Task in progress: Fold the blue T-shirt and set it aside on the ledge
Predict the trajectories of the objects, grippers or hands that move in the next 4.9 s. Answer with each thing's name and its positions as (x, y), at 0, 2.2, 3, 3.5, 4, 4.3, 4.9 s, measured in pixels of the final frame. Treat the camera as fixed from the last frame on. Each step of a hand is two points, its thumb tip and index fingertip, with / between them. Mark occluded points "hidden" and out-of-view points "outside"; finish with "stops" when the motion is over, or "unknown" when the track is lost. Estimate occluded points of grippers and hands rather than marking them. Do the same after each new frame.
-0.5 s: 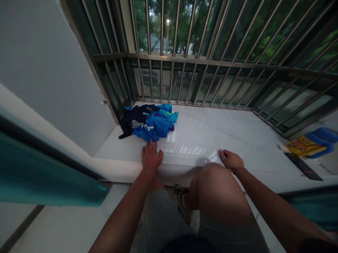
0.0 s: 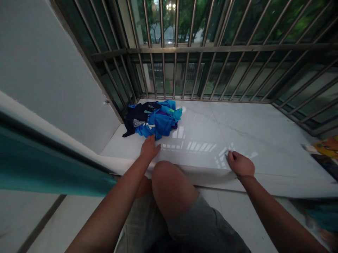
blue T-shirt with white print: (160, 124) (192, 134) (234, 155) (255, 160) (222, 131) (219, 147) (222, 143)
left hand: (159, 144)/(155, 135) (149, 124)/(143, 126) (201, 171)/(199, 156) (187, 156)/(190, 151) (191, 73)/(183, 70) (189, 95)/(188, 86) (193, 178)/(197, 171)
right hand: (229, 152)/(230, 159) (244, 144)/(240, 147) (255, 141)/(252, 150) unknown

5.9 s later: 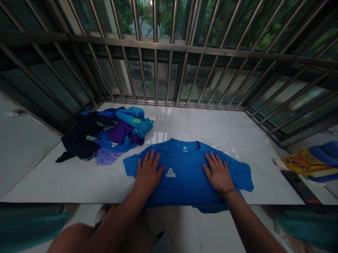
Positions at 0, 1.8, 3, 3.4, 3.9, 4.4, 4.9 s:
right hand: (204, 164)/(205, 154) (246, 160)/(248, 168) (208, 161)/(211, 150) (187, 150)/(189, 141) stops

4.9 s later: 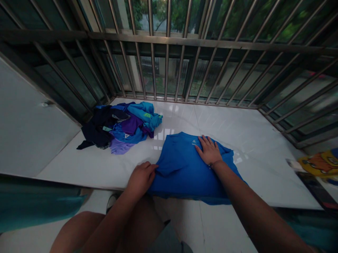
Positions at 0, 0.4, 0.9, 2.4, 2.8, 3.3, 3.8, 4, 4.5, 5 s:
blue T-shirt with white print: (191, 171) (190, 170) (195, 170) (199, 171) (196, 170) (197, 169) (193, 169) (194, 168) stops
pile of dark, blue and purple clothes: (115, 127) (115, 127) (115, 127) (115, 127) (115, 127) (113, 124) (106, 114) stops
turquoise garment with green print: (146, 115) (146, 115) (146, 115) (146, 115) (146, 115) (147, 113) (138, 101) stops
left hand: (152, 171)/(159, 167) (165, 149)/(165, 147) (171, 140)/(169, 139) (172, 138)/(172, 134) (168, 146)/(169, 143) (143, 131)/(145, 128) (132, 112)/(131, 110) (144, 137)/(145, 129) (165, 178)/(167, 169) (172, 137)/(172, 132)
right hand: (195, 145)/(198, 137) (196, 145)/(198, 137) (222, 148)/(222, 146) (229, 146)/(232, 145) (221, 155)/(222, 147) (197, 175)/(198, 160) (198, 176)/(197, 160) (198, 176)/(197, 160) (200, 170)/(199, 160) (222, 143)/(220, 139)

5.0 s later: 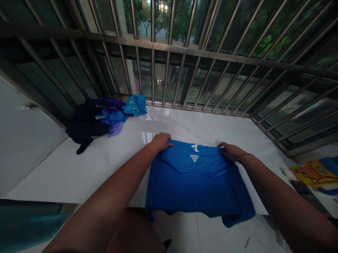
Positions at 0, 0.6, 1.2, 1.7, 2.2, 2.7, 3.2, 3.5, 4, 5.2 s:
blue T-shirt with white print: (195, 179) (159, 151) (157, 152) (156, 158) (159, 169) (159, 170) (158, 177) (158, 182) (159, 175) (196, 165)
left hand: (171, 145)/(170, 140) (140, 110)/(139, 108) (122, 156)/(123, 152) (109, 177)/(113, 173) (121, 180)/(127, 176) (115, 192)/(119, 182) (88, 214)/(108, 202) (100, 202)/(108, 199) (106, 187)/(106, 179) (144, 177)/(147, 166)
right hand: (221, 152)/(218, 147) (189, 120)/(189, 119) (191, 164)/(189, 159) (201, 180)/(196, 180) (198, 178)/(195, 173) (196, 192)/(194, 182) (206, 210)/(200, 201) (210, 205)/(206, 205) (207, 187)/(208, 181) (230, 160)/(231, 165)

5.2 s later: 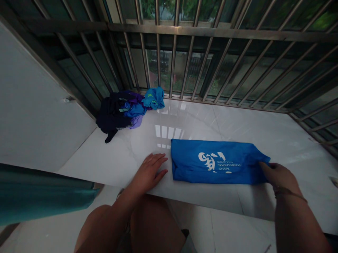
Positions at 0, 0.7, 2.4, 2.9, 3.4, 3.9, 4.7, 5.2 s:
blue T-shirt with white print: (218, 162) (193, 158) (301, 154) (308, 158) (305, 158) (295, 158) stops
turquoise garment with green print: (154, 98) (154, 98) (154, 98) (154, 98) (154, 98) (154, 98) (187, 135) (209, 193)
left hand: (165, 169)/(168, 159) (169, 160)/(173, 160) (170, 159)/(171, 161) (165, 132)/(166, 130) (163, 125)/(162, 124) (164, 122)/(162, 117) (195, 164)/(199, 168) unknown
right hand: (260, 161)/(262, 167) (175, 165)/(170, 159) (280, 156)/(287, 148) (225, 187)/(225, 179) (278, 152)/(282, 151) (238, 186)/(241, 172) (231, 184)/(234, 173) (231, 188)/(225, 181)

